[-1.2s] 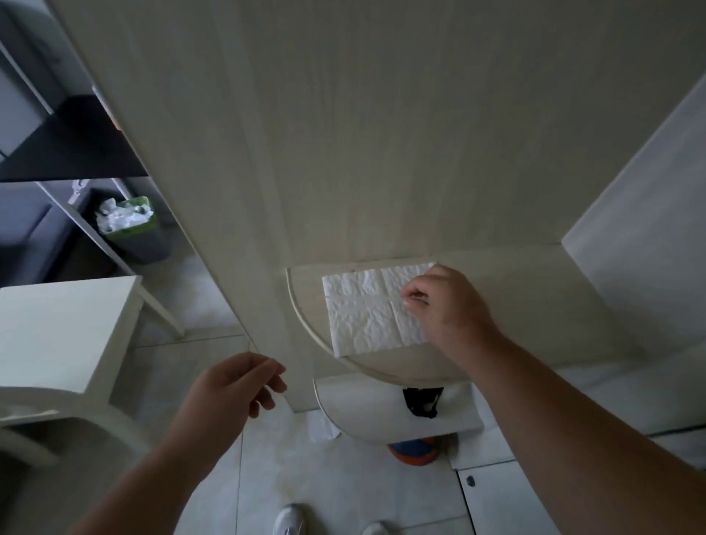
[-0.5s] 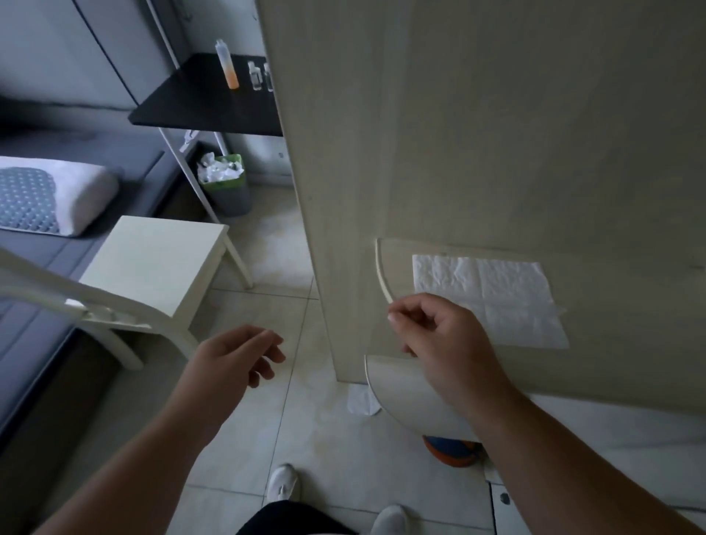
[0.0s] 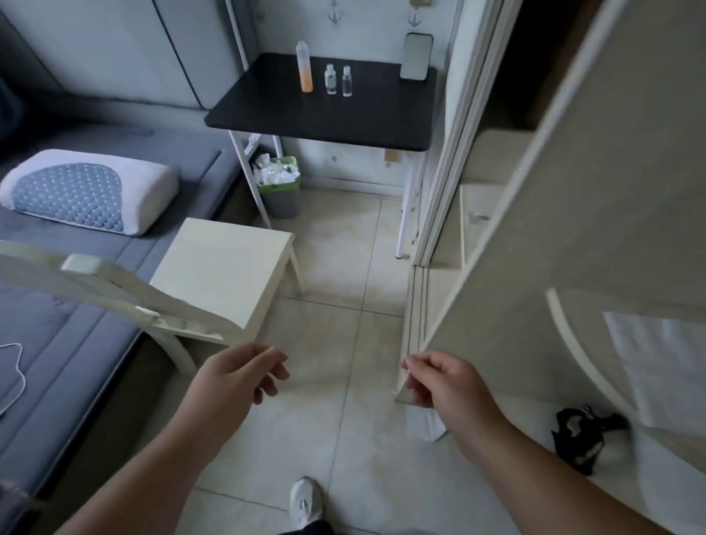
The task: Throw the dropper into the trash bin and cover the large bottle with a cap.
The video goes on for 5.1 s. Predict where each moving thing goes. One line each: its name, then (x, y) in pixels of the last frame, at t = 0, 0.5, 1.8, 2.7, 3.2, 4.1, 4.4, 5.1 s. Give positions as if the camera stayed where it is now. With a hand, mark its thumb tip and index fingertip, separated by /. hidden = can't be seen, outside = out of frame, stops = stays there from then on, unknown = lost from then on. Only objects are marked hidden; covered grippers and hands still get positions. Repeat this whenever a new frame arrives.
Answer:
white bottle cap: (328, 77) (328, 77) (328, 77) (328, 77) (328, 77) (331, 69) (319, 42) (316, 39)
left hand: (272, 354)/(288, 362) (225, 268)/(234, 274) (273, 110)/(278, 115) (289, 60)/(295, 62) (291, 61)/(292, 60) (312, 65)/(310, 64) (313, 60)/(310, 58) (314, 56)/(311, 54)
right hand: (409, 363)/(401, 372) (338, 278)/(327, 283) (337, 121)/(329, 120) (343, 60)/(338, 60) (334, 40)/(330, 40) (335, 61)/(336, 64) (324, 35)/(320, 34) (320, 36)/(313, 28)

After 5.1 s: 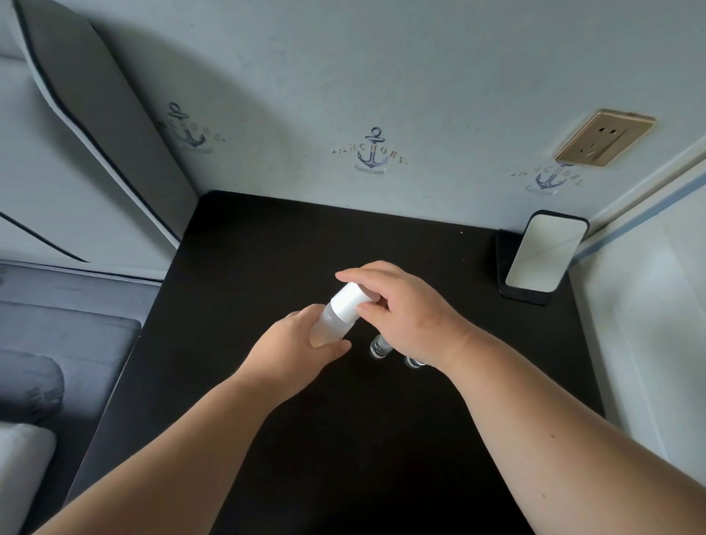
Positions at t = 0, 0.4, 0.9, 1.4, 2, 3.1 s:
white bottle cap: (351, 301) (359, 299) (356, 304) (359, 306) (360, 309) (336, 297)
right hand: (364, 302)/(340, 273) (354, 284)/(352, 271) (362, 301)/(341, 278) (357, 290)/(339, 277) (359, 298)/(353, 279) (432, 308)/(422, 307)

